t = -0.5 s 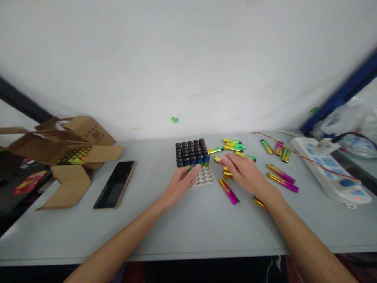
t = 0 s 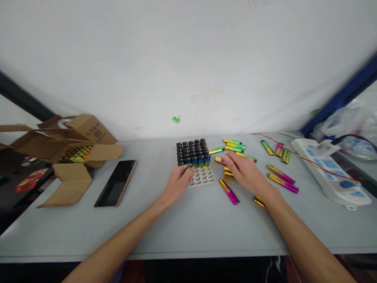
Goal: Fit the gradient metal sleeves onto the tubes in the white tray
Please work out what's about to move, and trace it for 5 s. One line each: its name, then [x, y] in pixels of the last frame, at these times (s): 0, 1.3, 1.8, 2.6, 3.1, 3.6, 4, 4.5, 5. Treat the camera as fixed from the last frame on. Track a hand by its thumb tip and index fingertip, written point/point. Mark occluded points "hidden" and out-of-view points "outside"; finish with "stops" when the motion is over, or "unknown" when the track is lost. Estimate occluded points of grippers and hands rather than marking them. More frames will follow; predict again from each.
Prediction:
green-gold gradient lighter: [189, 167] [168, 164] [186, 164] [187, 166] [189, 165] [188, 164] hidden hidden hidden
green-gold gradient lighter: [216, 150] [216, 150] [216, 150] [216, 150] [216, 150] [215, 148] [221, 154] [196, 171] [189, 172]
left hand: [196, 167]/[189, 178] [175, 148]/[170, 157] [193, 166]/[190, 161] [192, 168]/[192, 164] [187, 161]/[187, 155] [183, 162]/[187, 160] [195, 172]/[198, 163] [206, 176]/[202, 174] [194, 163]/[189, 181]
right hand: [223, 159]/[224, 167] [221, 160]/[222, 169] [221, 161]/[223, 171] [225, 157]/[227, 167] [235, 155]/[233, 152] [221, 151]/[220, 148] [232, 157]/[232, 157] [213, 157]/[220, 165] [224, 157]/[226, 164]

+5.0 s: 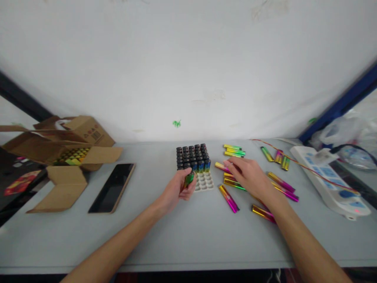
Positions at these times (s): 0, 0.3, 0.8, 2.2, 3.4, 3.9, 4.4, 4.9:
green-gold gradient lighter: [189, 179] [187, 179] [188, 177] [195, 170] hidden hidden hidden hidden
green-gold gradient lighter: [234, 184] [234, 184] [234, 184] [234, 184] [228, 181] [198, 178] [191, 180] [190, 177]
left hand: [194, 169]/[189, 187] [191, 171]/[188, 187] [193, 165]/[195, 166] [196, 171]/[197, 166] [205, 188]/[212, 181] [208, 182]/[200, 179] [195, 167]/[194, 187] [192, 168]/[192, 182]
right hand: [224, 164]/[227, 171] [222, 165]/[227, 174] [222, 164]/[226, 173] [234, 157]/[234, 163] [235, 181]/[231, 176] [221, 159]/[221, 157] [223, 164]/[222, 167] [222, 165]/[222, 170]

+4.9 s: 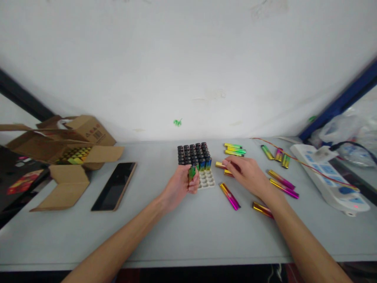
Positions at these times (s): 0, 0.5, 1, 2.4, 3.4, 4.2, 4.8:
green-gold gradient lighter: [191, 175] [187, 165] [199, 165] [203, 166] stops
green-gold gradient lighter: [246, 160] [246, 160] [246, 160] [246, 160] [247, 154] [199, 176] [195, 174]
left hand: [194, 166]/[194, 180] [191, 157]/[196, 163] [205, 166]/[207, 162] [187, 167]/[194, 164] [186, 169]/[193, 170] [202, 173]/[199, 176] [202, 172]/[194, 188]
right hand: [223, 163]/[223, 168] [222, 163]/[223, 170] [226, 160]/[227, 166] [298, 144]/[297, 145] [249, 159]/[249, 155] [220, 160]/[216, 149] [239, 155]/[231, 151]

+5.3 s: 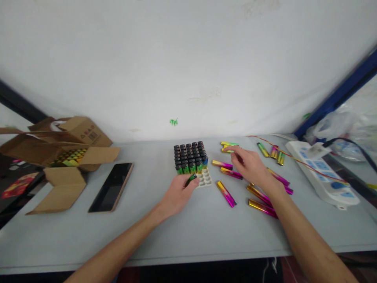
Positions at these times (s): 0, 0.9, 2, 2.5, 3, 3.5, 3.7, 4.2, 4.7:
green-gold gradient lighter: [190, 180] [198, 152] [199, 165] [200, 165] [205, 164] stops
green-gold gradient lighter: [231, 150] [231, 150] [231, 150] [231, 150] [230, 151] [217, 164] [206, 181] [196, 174] [189, 177]
left hand: [199, 178]/[190, 190] [208, 150]/[202, 157] [211, 165]/[208, 162] [210, 164]/[207, 162] [196, 168]/[202, 163] [202, 181]/[201, 168] [209, 187]/[207, 182] [205, 176]/[200, 178] [194, 168]/[191, 184]
right hand: [232, 156]/[224, 152] [226, 157]/[222, 155] [237, 149]/[233, 150] [262, 138]/[259, 138] [236, 154]/[234, 150] [226, 163]/[226, 167] [213, 179]/[214, 181] [222, 158]/[230, 168] [218, 161]/[225, 170]

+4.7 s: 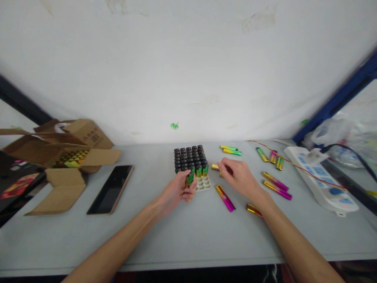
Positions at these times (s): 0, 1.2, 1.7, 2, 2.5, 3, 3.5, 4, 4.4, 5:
green-gold gradient lighter: [189, 180] [180, 174] [178, 176] [181, 175] [181, 175] hidden hidden hidden hidden hidden
green-gold gradient lighter: [232, 152] [232, 152] [232, 152] [232, 152] [230, 153] [231, 165] [230, 163] [212, 175] [203, 181] [191, 183]
green-gold gradient lighter: [229, 148] [229, 148] [229, 148] [229, 148] [229, 148] [222, 164] [219, 162] stops
left hand: [194, 171]/[191, 187] [182, 178]/[182, 174] [179, 179]/[180, 177] [183, 181]/[186, 169] [182, 174]/[183, 171] [187, 180]/[188, 181] [193, 182]/[193, 184] [204, 180]/[206, 178] [206, 183]/[207, 180] [193, 168]/[196, 188]
right hand: [218, 165]/[225, 174] [218, 165]/[222, 174] [220, 163]/[224, 173] [239, 154]/[236, 149] [232, 156]/[229, 150] [228, 165]/[226, 166] [231, 166]/[232, 164] [215, 179]/[212, 164] [217, 169]/[212, 160] [219, 165]/[214, 164]

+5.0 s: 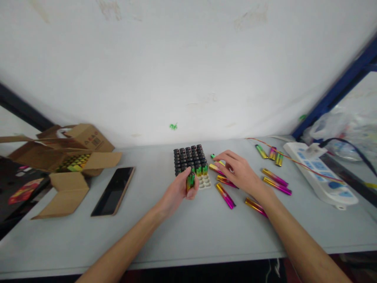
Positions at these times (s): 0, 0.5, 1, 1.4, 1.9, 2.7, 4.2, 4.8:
green-gold gradient lighter: [190, 182] [186, 178] [175, 174] [182, 173] [182, 175] hidden hidden [187, 176]
green-gold gradient lighter: [216, 159] [216, 159] [216, 159] [216, 159] [216, 159] [219, 152] [179, 176] [170, 166]
left hand: [192, 167]/[195, 187] [190, 169]/[188, 184] [177, 165]/[182, 168] [187, 176]/[188, 170] [189, 178]/[190, 173] [198, 179]/[200, 173] [188, 171]/[184, 183] [181, 163]/[171, 162]
right hand: [218, 164]/[213, 162] [217, 164]/[213, 164] [217, 165]/[212, 164] [218, 164]/[213, 164] [225, 160]/[221, 159] [223, 158]/[226, 158] [211, 169]/[211, 174] [213, 168]/[213, 173]

